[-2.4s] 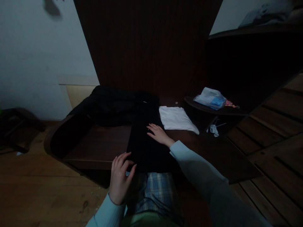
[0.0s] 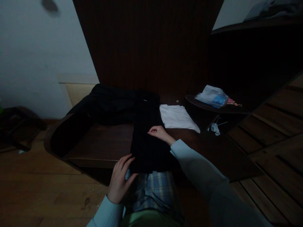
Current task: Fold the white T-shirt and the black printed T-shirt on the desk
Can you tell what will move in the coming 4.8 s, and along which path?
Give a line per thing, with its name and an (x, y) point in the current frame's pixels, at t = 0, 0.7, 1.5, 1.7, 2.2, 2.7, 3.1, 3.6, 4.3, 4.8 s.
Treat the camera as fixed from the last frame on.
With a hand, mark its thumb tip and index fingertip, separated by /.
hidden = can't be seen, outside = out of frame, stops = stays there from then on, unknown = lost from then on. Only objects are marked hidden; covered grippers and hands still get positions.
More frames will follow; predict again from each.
left hand: (134, 172)/(134, 159) (126, 171)/(129, 172) (127, 168)/(128, 169) (132, 171)/(138, 160) (143, 170)/(149, 161) (146, 168)/(151, 162) (151, 170)/(155, 168) (152, 169)/(155, 169) (152, 170)/(155, 170) (154, 172)/(156, 165)
right hand: (148, 133)/(149, 134) (150, 133)/(150, 134) (150, 133)/(151, 134) (150, 128)/(151, 131) (151, 128)/(148, 128) (152, 128)/(150, 125) (153, 127)/(150, 124) (150, 130)/(147, 125) (148, 130)/(146, 125) (153, 126)/(149, 123)

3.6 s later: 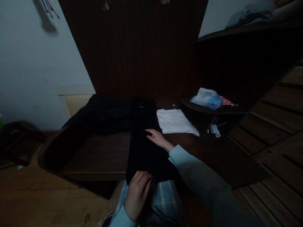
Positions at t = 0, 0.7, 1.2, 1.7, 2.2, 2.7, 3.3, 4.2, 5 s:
left hand: (150, 180)/(154, 180) (150, 181)/(154, 181) (152, 183)/(154, 175) (155, 185)/(159, 176) (152, 183)/(155, 179) (150, 184)/(152, 176) (148, 178)/(151, 178) (149, 178)/(151, 178) (133, 182)/(136, 175)
right hand: (148, 137)/(144, 131) (146, 137)/(144, 132) (151, 133)/(147, 130) (151, 133)/(147, 131) (149, 135)/(147, 126) (169, 152)/(166, 148) (174, 180)/(171, 170) (180, 177)/(179, 177) (177, 183)/(175, 171)

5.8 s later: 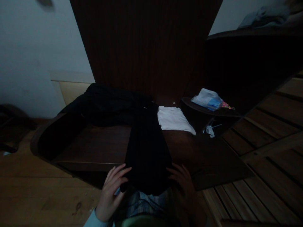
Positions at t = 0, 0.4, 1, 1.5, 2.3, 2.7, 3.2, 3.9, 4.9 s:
black printed T-shirt: (148, 150) (149, 156) (148, 146) stops
left hand: (126, 186)/(129, 183) (130, 196)/(136, 189) (124, 165)/(126, 166) (131, 144)/(129, 150) (140, 147)/(140, 146) (153, 152)/(151, 142) stops
right hand: (174, 185)/(168, 179) (175, 194)/(169, 187) (174, 169)/(170, 167) (165, 144)/(165, 143) (164, 143)/(164, 145) (162, 132)/(162, 134) (147, 120)/(150, 121) (151, 116)/(150, 120) (145, 121)/(146, 118)

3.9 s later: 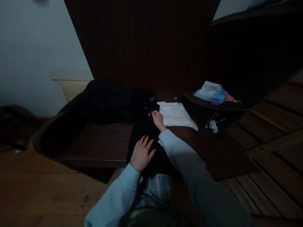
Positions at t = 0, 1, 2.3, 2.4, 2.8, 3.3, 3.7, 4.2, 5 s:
left hand: (154, 150)/(153, 140) (154, 150)/(152, 140) (141, 149)/(141, 140) (134, 148)/(134, 140) (126, 155)/(126, 157) (124, 158)/(124, 158) (127, 162)/(129, 162) (126, 163)/(128, 163) (120, 167)/(123, 164)
right hand: (152, 112)/(151, 116) (146, 118)/(147, 114) (157, 152)/(156, 140) (159, 153)/(158, 141) (159, 152)/(158, 140) (159, 152)/(158, 140) (159, 152)/(158, 140) (159, 152)/(158, 140) (171, 154)/(167, 149)

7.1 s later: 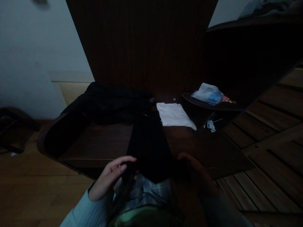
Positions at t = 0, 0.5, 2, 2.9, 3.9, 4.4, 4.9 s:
black printed T-shirt: (150, 150) (148, 138) (148, 138) stops
left hand: (127, 164)/(134, 160) (132, 131)/(131, 133) (126, 159)/(124, 151) (129, 153)/(130, 147) (125, 159)/(128, 158) (121, 157)/(123, 157) (135, 125)/(142, 117)
right hand: (188, 158)/(176, 161) (167, 131)/(166, 134) (171, 156)/(171, 152) (167, 152)/(167, 146) (169, 159)/(168, 161) (178, 156)/(176, 156) (161, 124)/(156, 119)

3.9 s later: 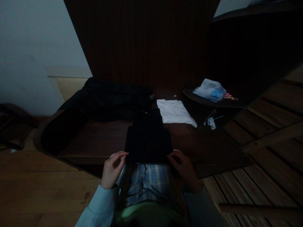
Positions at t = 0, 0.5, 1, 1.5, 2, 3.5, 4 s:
black printed T-shirt: (149, 138) (148, 138) (147, 138) (147, 136) (150, 133) (148, 147) (141, 145)
left hand: (125, 156)/(128, 155) (121, 155)/(122, 155) (134, 122)/(142, 114) (135, 105)/(137, 104) (130, 105)/(131, 105) (156, 169)/(164, 156) (125, 157)/(135, 153)
right hand: (169, 156)/(168, 158) (178, 153)/(177, 153) (161, 121)/(156, 116) (160, 108)/(158, 107) (175, 107)/(172, 107) (169, 134)/(168, 129) (159, 136)/(156, 131)

